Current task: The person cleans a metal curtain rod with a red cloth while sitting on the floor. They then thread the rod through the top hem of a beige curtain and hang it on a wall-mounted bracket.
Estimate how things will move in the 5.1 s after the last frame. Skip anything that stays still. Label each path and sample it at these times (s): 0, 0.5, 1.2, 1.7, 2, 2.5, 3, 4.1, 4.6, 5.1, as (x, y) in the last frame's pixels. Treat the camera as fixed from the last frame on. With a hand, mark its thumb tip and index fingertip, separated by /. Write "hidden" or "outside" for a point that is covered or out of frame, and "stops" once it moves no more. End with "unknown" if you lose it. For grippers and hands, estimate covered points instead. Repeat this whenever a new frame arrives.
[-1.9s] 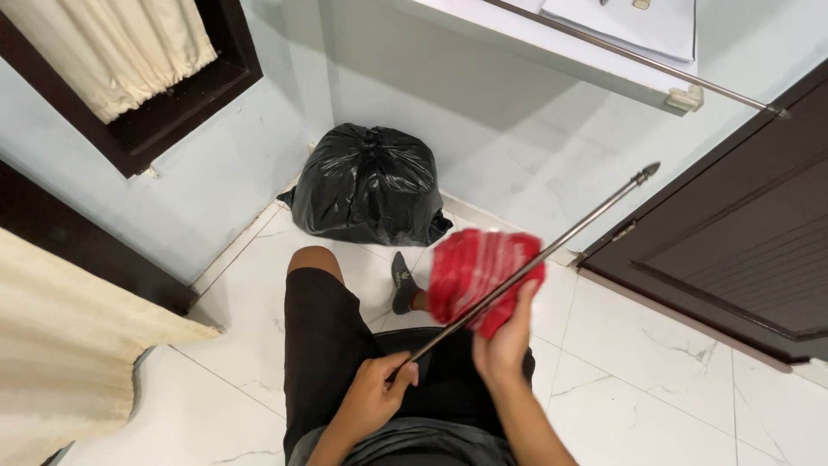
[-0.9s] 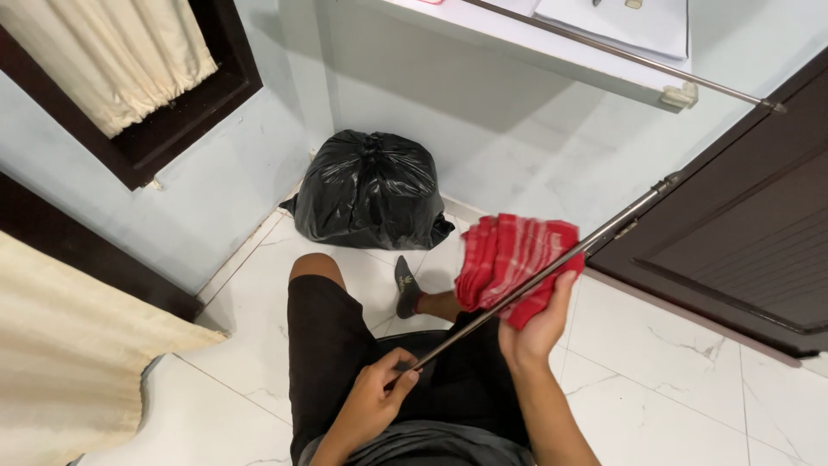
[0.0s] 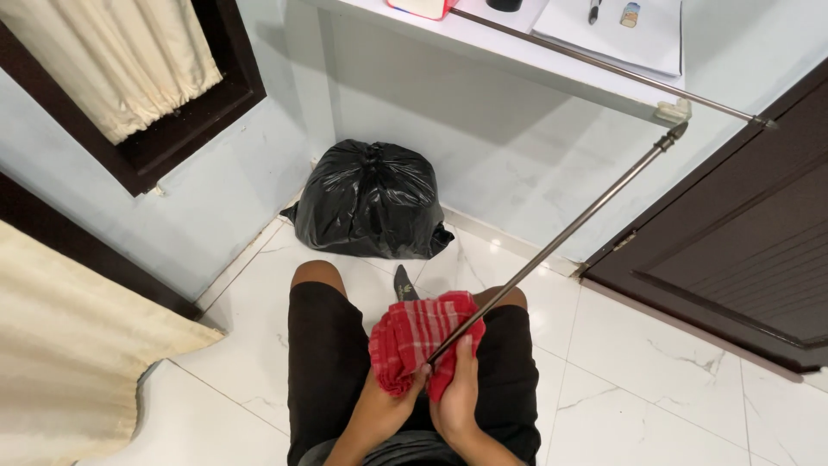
red checked cloth: (424, 339) (448, 306) (615, 243) (411, 320) (458, 271) (479, 253) (492, 248) (482, 301) (460, 327) (457, 331)
metal curtain rod with finial: (550, 249) (536, 253) (493, 301) (458, 277) (455, 285) (456, 290) (461, 294) (390, 238) (310, 36) outside
left hand: (427, 368)/(422, 351) (420, 368)/(408, 341) (385, 377)/(391, 372) (370, 370)/(374, 359) (372, 368)/(376, 359) (375, 367)/(379, 358) (374, 376)/(378, 365) (301, 328)/(306, 323) (252, 158)/(255, 149) (271, 36)/(265, 20)
right hand: (477, 332)/(455, 312) (498, 310)/(471, 292) (582, 276)/(588, 260) (434, 350)/(420, 315) (449, 321)/(442, 293) (479, 294)/(481, 260) (489, 294)/(484, 259) (511, 305)/(489, 298) (493, 321)/(474, 315) (487, 323)/(469, 320)

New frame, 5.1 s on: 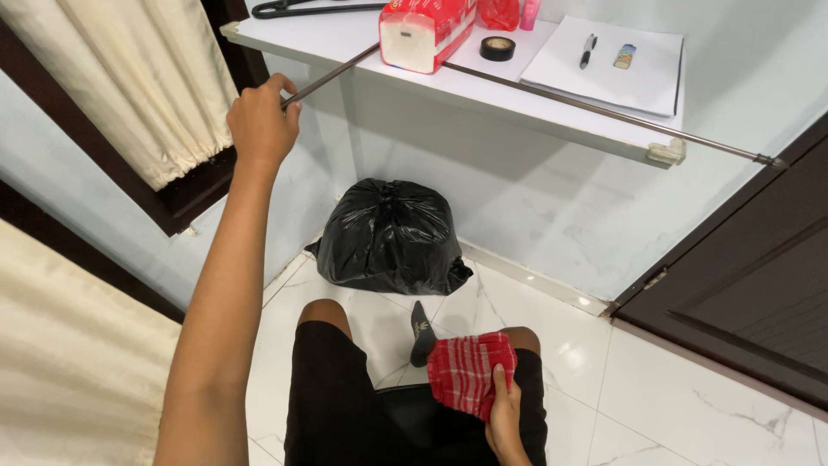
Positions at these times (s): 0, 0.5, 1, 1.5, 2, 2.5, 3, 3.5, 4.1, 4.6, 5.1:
red checked cloth: (470, 373) (469, 370) (463, 368) (465, 366) (478, 362) (472, 364) (420, 378) (378, 393) (403, 360) (400, 359) (439, 328)
metal curtain rod with finial: (611, 113) (611, 113) (611, 113) (599, 112) (536, 135) (548, 265) (491, 307) (438, 268) (455, 285) (484, 265) (500, 283)
left hand: (295, 105)/(290, 93) (338, 95)/(309, 49) (490, 78)/(495, 53) (478, 90)/(470, 87) (416, 149)/(411, 153) (417, 343)/(422, 338) (387, 414)/(381, 415) (373, 414)/(354, 385) (375, 410)/(359, 395) (389, 400)/(390, 409) (406, 398)/(389, 392)
right hand: (500, 366)/(482, 362) (498, 363)/(481, 358) (493, 364)/(476, 359) (499, 360)/(480, 356) (505, 361)/(496, 349) (488, 370)/(487, 351) (448, 381)/(434, 364) (401, 398)/(393, 375) (446, 346)/(419, 333) (440, 354)/(416, 344) (480, 331)/(454, 318)

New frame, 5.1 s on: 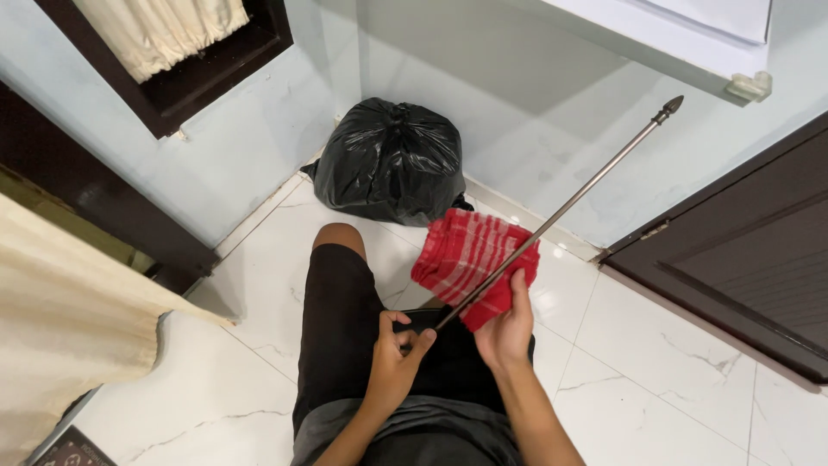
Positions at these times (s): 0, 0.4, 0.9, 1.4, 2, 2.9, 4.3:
red checked cloth: (475, 264) (497, 259) (493, 281) (570, 249) (600, 242) (663, 274) (637, 253)
metal curtain rod with finial: (549, 223) (572, 225) (568, 244) (555, 269) (529, 285) (509, 305) (502, 295)
left hand: (431, 330)/(411, 323) (437, 320)/(413, 302) (440, 327)/(414, 305) (436, 328)/(412, 303) (407, 331)/(391, 302) (385, 339)/(379, 346) (378, 326)/(368, 339)
right hand: (522, 272)/(491, 255) (550, 265)/(522, 244) (543, 275)/(514, 259) (631, 249)/(599, 226) (668, 254)/(639, 221) (706, 264)/(687, 253) (668, 243)/(646, 232)

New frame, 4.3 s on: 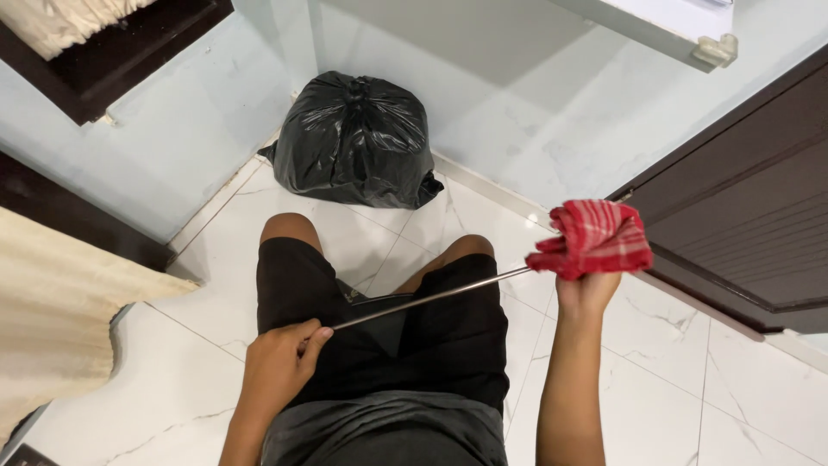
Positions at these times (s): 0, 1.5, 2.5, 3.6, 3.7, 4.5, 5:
red checked cloth: (593, 239) (522, 269) (452, 286) (433, 299) (433, 301) (490, 299) (521, 241)
metal curtain rod with finial: (459, 290) (415, 304) (300, 310) (295, 328) (296, 328) (369, 321) (429, 311)
left hand: (331, 331)/(321, 344) (300, 329)/(286, 345) (462, 323)/(455, 305) (392, 247)/(391, 249) (388, 237)/(388, 245) (328, 334)/(308, 343) (321, 375)/(314, 393)
right hand: (622, 228)/(601, 218) (519, 262)/(536, 280) (435, 279)/(459, 290) (414, 289)/(438, 296) (414, 290)/(438, 298) (473, 282)/(499, 300) (524, 230)/(535, 244)

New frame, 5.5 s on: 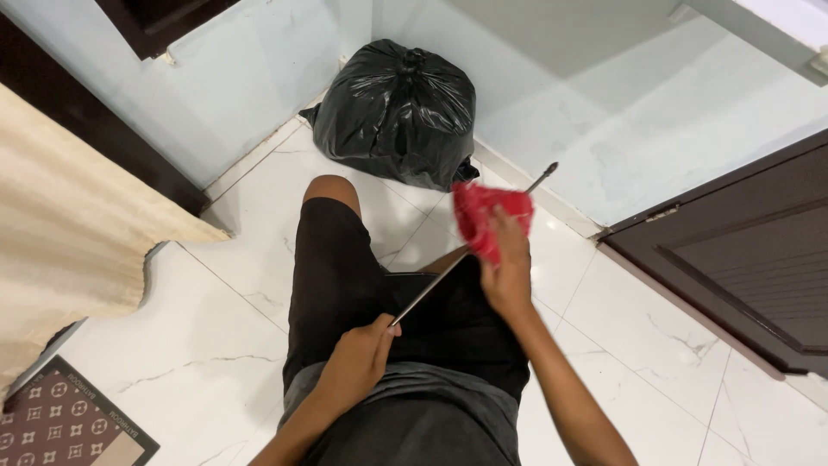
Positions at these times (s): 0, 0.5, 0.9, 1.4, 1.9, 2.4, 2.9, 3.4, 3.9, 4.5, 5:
red checked cloth: (489, 217) (520, 195) (425, 293) (440, 275) (534, 176) (556, 176) (549, 196) (459, 267) (430, 311) (630, 202) (578, 235)
metal curtain rod with finial: (459, 259) (486, 242) (490, 233) (486, 230) (486, 237) (507, 228) (511, 237) (519, 216) (490, 299) (630, 205) (544, 255)
left hand: (393, 331)/(397, 335) (405, 328)/(410, 337) (386, 316)/(395, 330) (373, 325)/(396, 327) (406, 320)/(414, 329) (413, 317)/(417, 325) (413, 320)/(416, 328) (410, 318)/(411, 323) (395, 318)/(390, 317) (451, 292)/(430, 239) (431, 298)/(423, 301)
right hand: (484, 250)/(491, 215) (506, 223)/(504, 197) (426, 329)/(420, 294) (433, 307)/(432, 278) (524, 215)/(540, 178) (534, 220)/(542, 189) (546, 227)/(550, 198) (456, 290)/(464, 265) (442, 335)/(429, 294) (636, 213)/(634, 191) (587, 240)/(580, 222)

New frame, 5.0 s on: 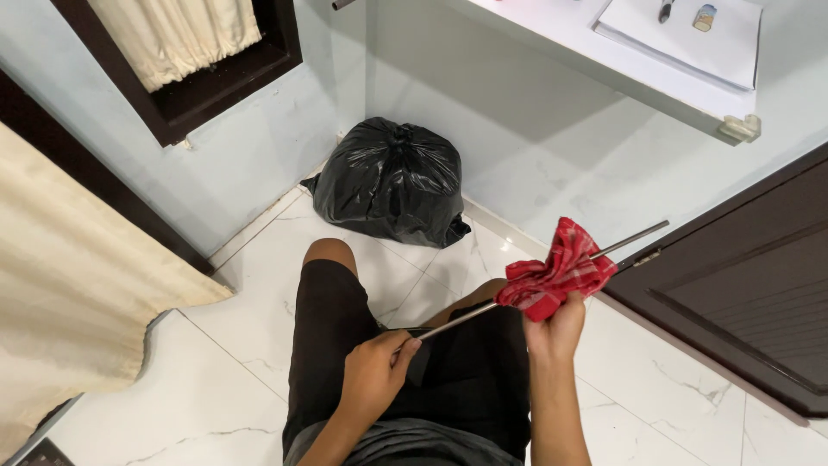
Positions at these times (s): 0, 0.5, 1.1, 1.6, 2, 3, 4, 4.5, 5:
red checked cloth: (556, 274) (548, 246) (578, 232) (552, 251) (564, 264) (542, 264) (520, 262) (545, 253) (515, 265)
metal curtain rod with finial: (524, 294) (522, 268) (511, 278) (520, 273) (509, 296) (434, 308) (562, 254) (574, 254) (563, 253)
left hand: (418, 340)/(411, 343) (404, 346)/(399, 361) (393, 352)/(385, 379) (387, 346)/(376, 376) (372, 351)/(358, 380) (296, 350)/(282, 365) (418, 331)/(389, 286) (423, 328)/(396, 285) (409, 330)/(390, 289)
right hand: (565, 279)/(557, 261) (576, 254)/(554, 233) (618, 236)/(593, 207) (596, 254)/(566, 232) (603, 272)/(575, 242) (573, 244)/(561, 245) (566, 272)/(535, 238) (590, 262)/(565, 228) (565, 273)/(546, 245)

